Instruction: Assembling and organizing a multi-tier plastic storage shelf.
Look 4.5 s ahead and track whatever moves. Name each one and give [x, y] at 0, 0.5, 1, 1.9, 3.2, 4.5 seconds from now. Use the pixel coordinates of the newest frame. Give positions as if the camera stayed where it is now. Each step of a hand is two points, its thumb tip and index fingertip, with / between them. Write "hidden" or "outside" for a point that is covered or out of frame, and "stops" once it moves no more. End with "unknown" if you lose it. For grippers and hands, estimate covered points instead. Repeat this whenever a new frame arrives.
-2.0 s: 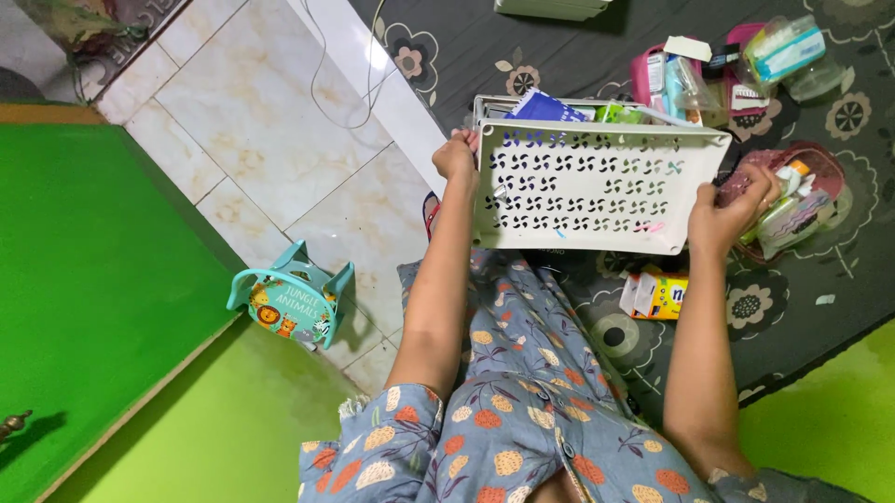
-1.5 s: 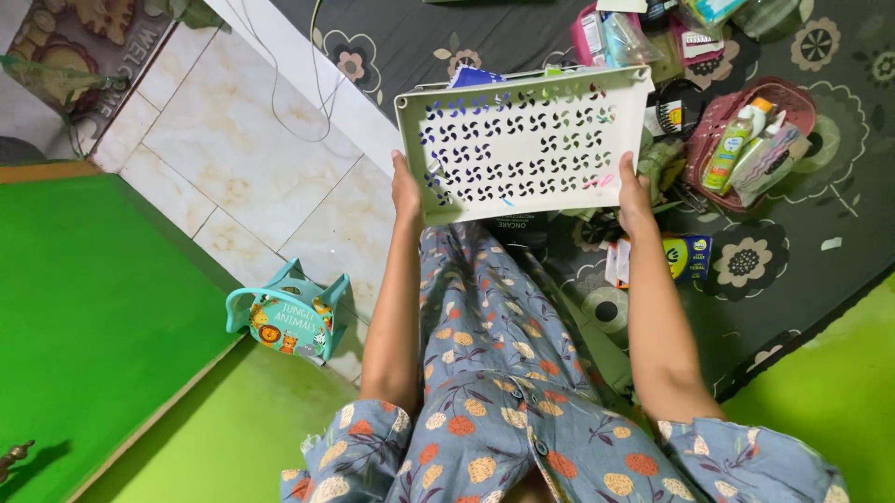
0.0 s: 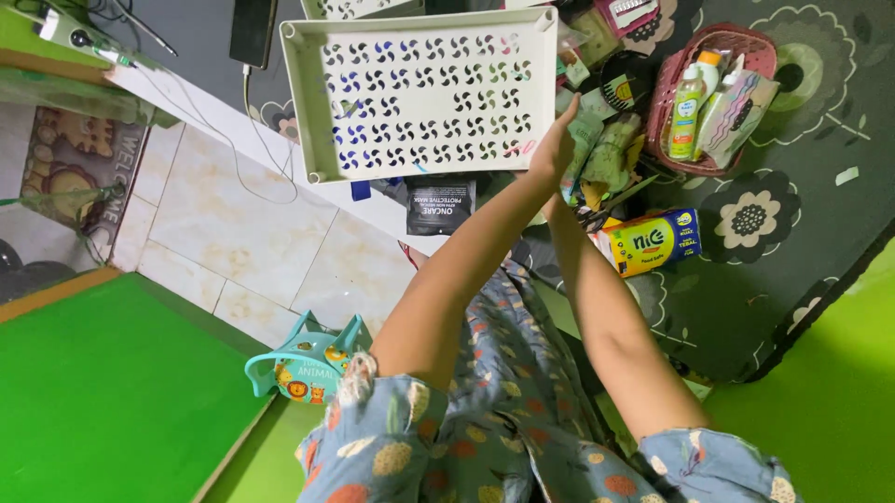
white perforated shelf tray: [422, 95] [423, 91] [410, 84] [501, 95] outside outside
blue fabric bag: [364, 161] [364, 161] [364, 161] [364, 161] [373, 114] [403, 105]
left hand: [545, 160]/[540, 145] [543, 185]/[548, 159] [558, 140]/[549, 131] [430, 146]/[342, 112] [385, 178]/[385, 169] [363, 180]/[345, 169]
right hand: [559, 129]/[553, 120] [542, 136]/[524, 138] [522, 170]/[526, 141] [567, 171]/[548, 141] outside [418, 56]/[427, 25]

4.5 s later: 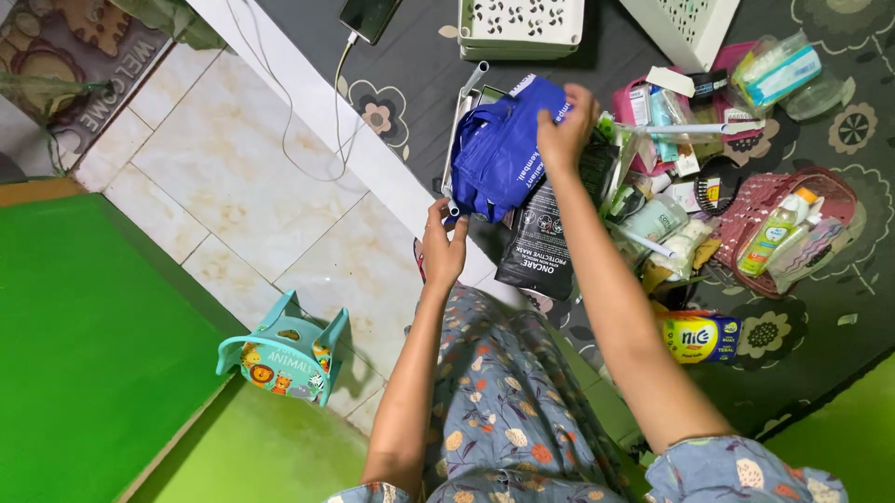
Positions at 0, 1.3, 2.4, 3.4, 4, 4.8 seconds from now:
blue fabric bag: [506, 147] [697, 228] [691, 210] stops
black Oncare mask pack: [548, 231] [548, 231] [697, 226] [628, 302] [755, 445] [721, 413]
brown cardboard box holding money: hidden [555, 129] [556, 196] [599, 275] [719, 400] [722, 395]
left hand: [463, 216]/[446, 197] [489, 229]/[454, 219] [502, 248]/[502, 227] [541, 330]/[552, 303] [668, 361]/[672, 347] [590, 311]/[591, 301]
right hand: [545, 110]/[568, 86] [705, 238]/[699, 227] [677, 271]/[702, 250] [617, 337]/[617, 315] [720, 443]/[703, 414] [690, 389]/[696, 385]

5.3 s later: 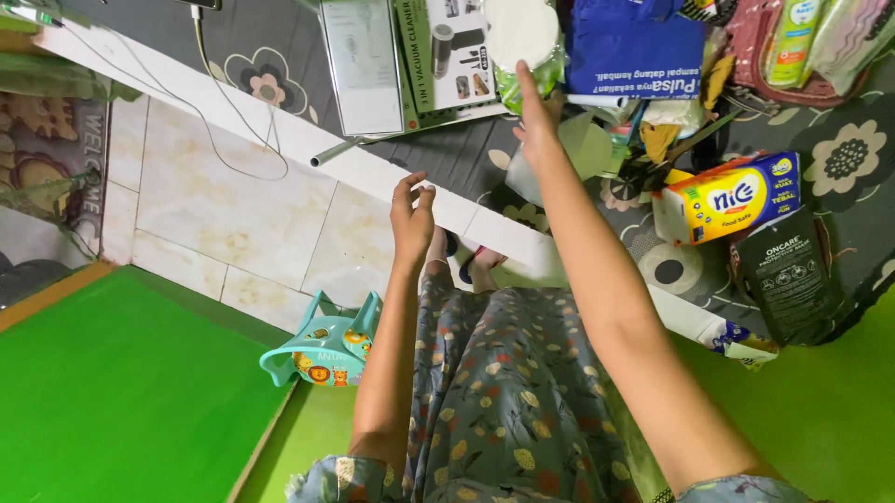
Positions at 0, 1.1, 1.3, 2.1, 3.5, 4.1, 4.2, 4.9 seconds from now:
green packet with white round pads: [526, 45] [770, 84] [700, 68] [699, 51] stops
vacuum cleaner box: [447, 56] [447, 56] [447, 56] [477, 70] [682, 145] [700, 170] stops
green Softex packet: hidden [539, 23] [539, 23] [539, 23] [539, 23] [539, 23] [536, 28] [465, 71]
white Redmi phone box: [362, 66] [362, 66] [362, 66] [362, 66] [362, 66] [362, 66] [362, 66] [428, 102]
left hand: [429, 190]/[424, 176] [475, 173]/[474, 164] [482, 150]/[475, 136] [483, 149]/[473, 139] [479, 182]/[477, 173] [377, 195]/[374, 189] [352, 187]/[352, 183] [395, 115]/[384, 100]
right hand: [516, 68]/[552, 79] [766, 101]/[775, 103] [728, 86]/[716, 91] [504, 101]/[525, 97] [654, 183]/[681, 172] [536, 90]/[582, 56] [533, 70]/[587, 39] [498, 93]/[474, 90]

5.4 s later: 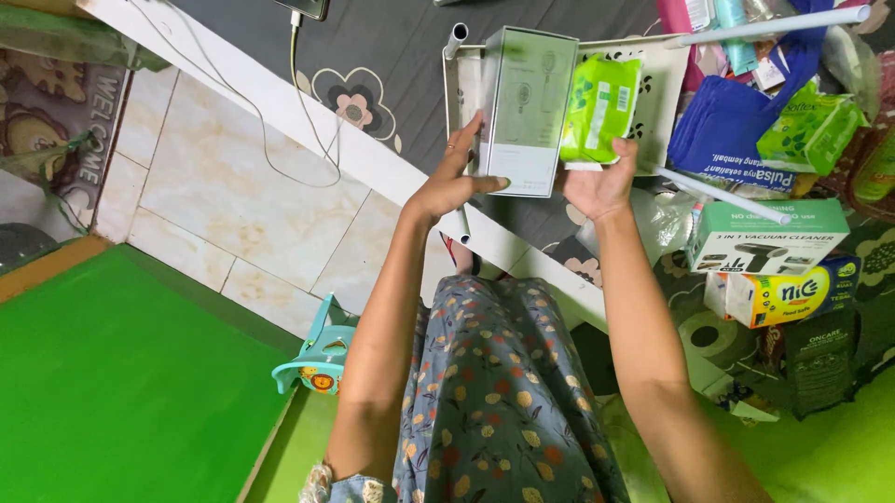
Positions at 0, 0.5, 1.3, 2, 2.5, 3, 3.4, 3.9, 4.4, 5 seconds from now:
white perforated base tray with wheels: [562, 112] [562, 112] [562, 112] [562, 112] [562, 112] [543, 146] [535, 133] [526, 133] [550, 131] [502, 126]
green Softex packet: [601, 109] [794, 92] [813, 27] [753, 7] [570, 87] stops
white Redmi phone box: [526, 113] [623, 70] [618, 6] [594, 7] outside stops
white shelf pole: [463, 224] [463, 224] [463, 224] [463, 224] [463, 224] [463, 224] [463, 224] [418, 331] [407, 328] [449, 388]
left hand: [502, 183]/[480, 108] [574, 142]/[562, 11] outside/[588, 4] [557, 29]/outside [445, 149]/[436, 150] [462, 215]/[456, 216] [425, 212]/[430, 210] [433, 195]/[470, 198] [448, 174]/[456, 168] [414, 169]/[430, 173]
right hand: [617, 135]/[578, 104] [766, 92]/[722, 22] [770, 6]/outside outside [653, 4]/[621, 13] [611, 43]/[633, 21] [472, 214]/[479, 234] [456, 252]/[464, 257] [475, 267]/[480, 251] [506, 281]/[514, 270]

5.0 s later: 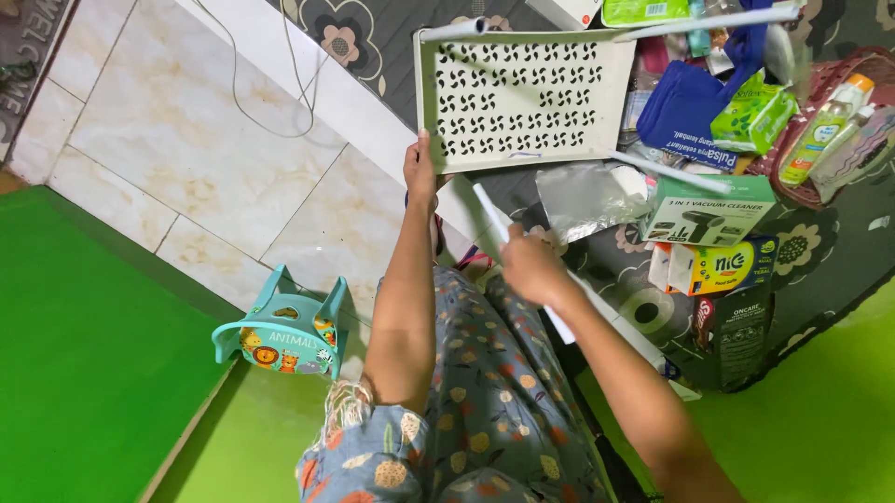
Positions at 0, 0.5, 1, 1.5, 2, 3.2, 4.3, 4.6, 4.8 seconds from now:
white perforated base tray with wheels: [524, 101] [555, 124] [560, 129] [575, 129] [576, 140] [454, 178] [440, 179] [440, 196] [445, 189]
white shelf pole: [523, 263] [543, 190] [584, 218] [548, 203] [594, 270] [655, 120] [579, 93] [598, 152] [620, 97]
white shelf pole: [452, 29] [544, 178] [531, 179] [518, 172] [537, 176] [629, 87] [566, 51] [593, 123] [631, 78]
left hand: [426, 133]/[436, 144] [449, 171]/[449, 170] [459, 157]/[425, 131] [466, 112]/[456, 74] [473, 109]/[463, 75] [303, 156]/[311, 126] [285, 173]/[294, 139] [291, 163]/[300, 135] [295, 179]/[304, 149]
right hand: [505, 249]/[512, 241] [528, 150]/[498, 180] [526, 171]/[508, 186] [514, 192]/[517, 208] [553, 226]/[558, 198] [603, 109]/[593, 124] [573, 116]/[584, 125] [588, 152]/[596, 133] [587, 92]/[582, 116]

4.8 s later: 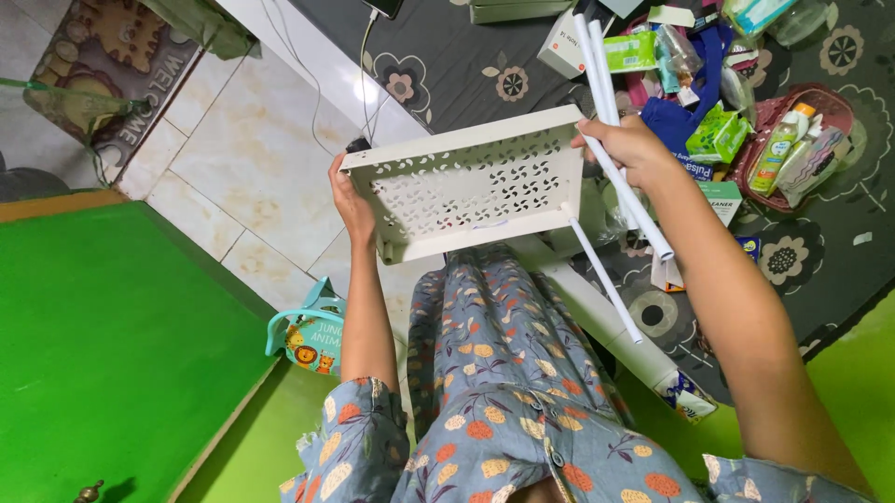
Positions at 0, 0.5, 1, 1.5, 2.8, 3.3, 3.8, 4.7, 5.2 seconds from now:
white perforated base tray with wheels: [464, 184] [460, 190] [463, 202] [434, 207] [368, 158] [374, 129] [359, 97] [322, 16] [304, 38]
white shelf pole: [604, 119] [578, 159] [586, 128] [549, 151] outside outside outside stops
white shelf pole: [615, 119] [580, 147] [595, 128] [551, 146] outside outside outside stops
left hand: [339, 172]/[346, 153] [338, 164]/[339, 149] [347, 209]/[349, 190] [316, 205]/[315, 187] [267, 223]/[273, 217] [273, 196]/[279, 198] [264, 175]/[275, 173] [411, 84]/[401, 82] [388, 121]/[360, 110]
right hand: [580, 124]/[576, 144] [572, 165]/[581, 151] [567, 116]/[551, 138] [546, 160]/[548, 152] outside outside outside [406, 71]/[414, 100] [385, 121]/[407, 140]

